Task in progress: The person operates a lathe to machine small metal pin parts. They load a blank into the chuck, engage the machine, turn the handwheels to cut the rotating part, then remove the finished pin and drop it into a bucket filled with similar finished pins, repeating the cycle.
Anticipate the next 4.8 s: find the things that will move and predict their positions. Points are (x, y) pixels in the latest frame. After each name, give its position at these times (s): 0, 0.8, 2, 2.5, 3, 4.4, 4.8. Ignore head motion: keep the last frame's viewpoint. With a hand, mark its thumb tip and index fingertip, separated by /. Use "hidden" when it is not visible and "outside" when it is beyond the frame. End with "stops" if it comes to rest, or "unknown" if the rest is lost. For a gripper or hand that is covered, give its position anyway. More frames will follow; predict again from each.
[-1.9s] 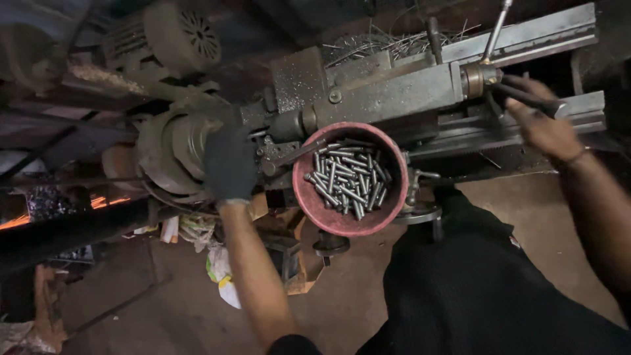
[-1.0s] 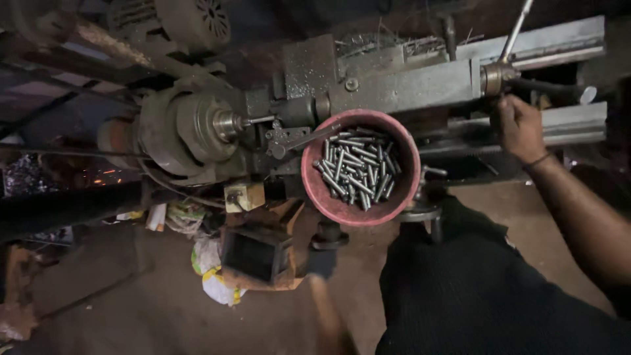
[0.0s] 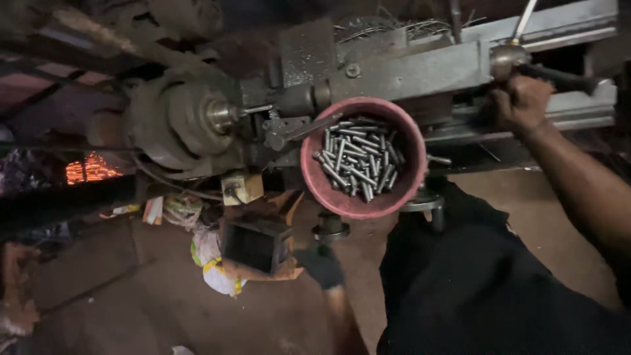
spoked tailstock handwheel: (514, 62) (505, 58) (504, 64) (504, 52) (512, 48) (509, 56) (503, 57)
left hand: (319, 231)/(316, 229) (339, 143)/(338, 134) (256, 114)/(258, 106) (297, 211)/(293, 194) (346, 226)/(344, 217) (293, 211)/(282, 207) (363, 148)/(342, 146)
right hand: (479, 80)/(491, 81) (510, 30)/outside (550, 89)/(540, 95) (506, 68)/(499, 80) (511, 68)/(501, 82) outside (508, 12)/(509, 1)

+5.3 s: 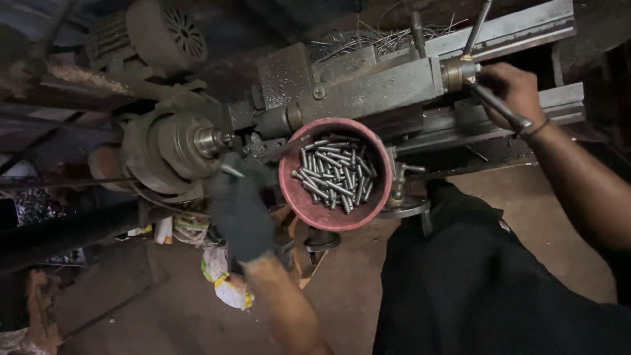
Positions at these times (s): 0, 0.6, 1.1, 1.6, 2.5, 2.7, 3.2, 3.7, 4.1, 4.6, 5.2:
spoked tailstock handwheel: (467, 73) (470, 71) (474, 68) (476, 62) (487, 55) (488, 56) (487, 60) (476, 62) (466, 64) (460, 70) (468, 72)
small steel pin: (233, 172) hidden hidden (243, 130) (243, 130) (243, 130) (243, 130) (243, 130) hidden hidden hidden
left hand: (256, 175)/(254, 162) (238, 135)/(244, 128) (242, 133)/(245, 127) (290, 216)/(282, 218) (338, 240)/(326, 239) (334, 239)/(310, 239) (322, 239)/(304, 239) (305, 203)/(307, 189) (312, 164)/(310, 163) (301, 193)/(299, 191) (278, 165)/(275, 151)
right hand: (468, 79)/(471, 66) (470, 74)/(471, 58) (557, 55)/(539, 83) (479, 74)/(475, 88) (489, 77)/(479, 85) (489, 78)/(481, 88) (467, 76)/(465, 73) unknown

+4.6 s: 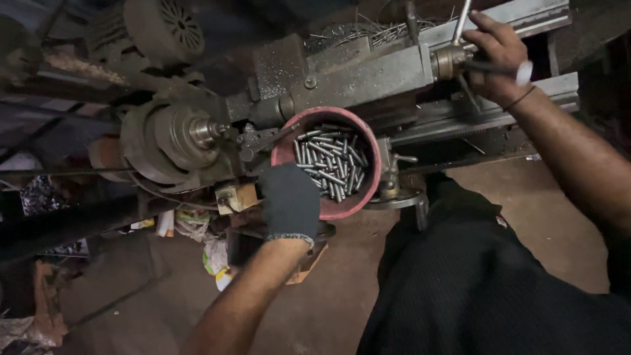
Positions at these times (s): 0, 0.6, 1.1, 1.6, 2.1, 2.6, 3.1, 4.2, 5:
spoked tailstock handwheel: (456, 61) (464, 63) (473, 58) (482, 58) (478, 55) (485, 43) (488, 43) hidden (465, 68)
small steel pin: hidden (274, 141) (246, 121) (249, 122) (238, 123) (238, 123) (238, 123) (238, 123) hidden
left hand: (298, 185)/(296, 183) (274, 156)/(271, 142) (238, 124)/(239, 119) (239, 127)/(245, 123) (260, 186)/(255, 182) (350, 227)/(346, 241) (333, 229)/(319, 228) (297, 213)/(283, 204) (229, 146)/(226, 133)
right hand: (459, 58)/(461, 29) (463, 60)/(469, 34) (475, 52)/(468, 27) (510, 67)/(510, 90) (488, 73)/(472, 96) (496, 72)/(482, 103) (497, 73)/(483, 98) unknown

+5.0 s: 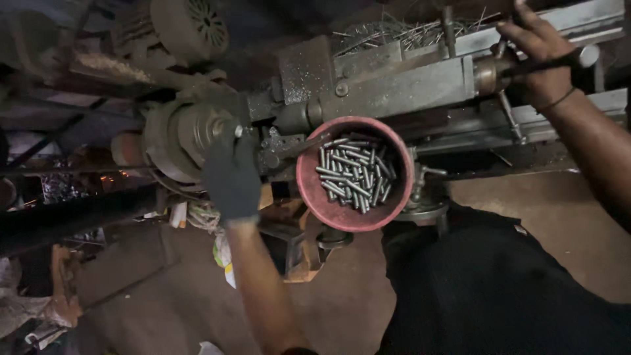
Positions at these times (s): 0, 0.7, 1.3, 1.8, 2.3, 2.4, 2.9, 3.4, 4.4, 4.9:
spoked tailstock handwheel: (500, 74) (519, 73) (513, 68) (520, 60) (518, 60) (520, 60) (522, 58) (523, 58) (513, 63) (516, 65)
small steel pin: (239, 132) (254, 126) (265, 121) (265, 121) (265, 121) (265, 121) (265, 121) (265, 121) hidden hidden
small steel pin: hidden hidden hidden hidden hidden hidden hidden hidden (232, 147) (268, 119)
left hand: (251, 145)/(248, 133) (259, 129)/(263, 127) (272, 186)/(262, 178) (372, 281)/(371, 274) (343, 237)/(323, 230) (350, 238)/(323, 235) (350, 232)/(344, 229) (299, 223)/(289, 217) (252, 150)/(255, 143) (256, 122)/(257, 121)
right hand: (493, 45)/(494, 21) (518, 81)/(528, 62) (525, 91)/(511, 121) (530, 90)/(516, 122) (534, 88)/(519, 123) (534, 89)/(516, 122) (506, 102)/(522, 119) (549, 1)/outside (506, 62)/(507, 52) (510, 65)/(511, 58)

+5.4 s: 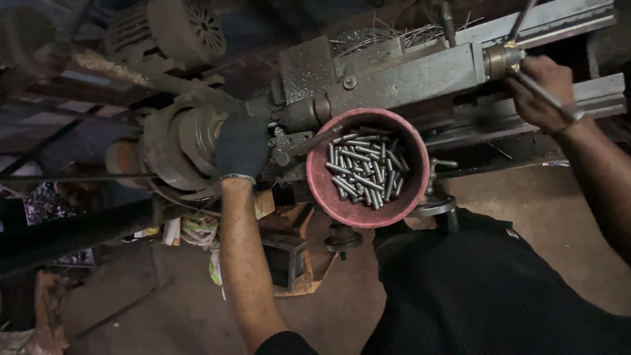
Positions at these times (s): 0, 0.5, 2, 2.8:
spoked tailstock handwheel: (511, 60) (506, 59) (505, 52) (493, 41)
left hand: (258, 132)/(258, 130) (253, 138)/(251, 136) (362, 236)/(317, 238) (325, 257)/(322, 245)
right hand: (507, 74)/(506, 65) (515, 94)/(516, 79) (510, 77)/(510, 102) (516, 129)/(521, 121)

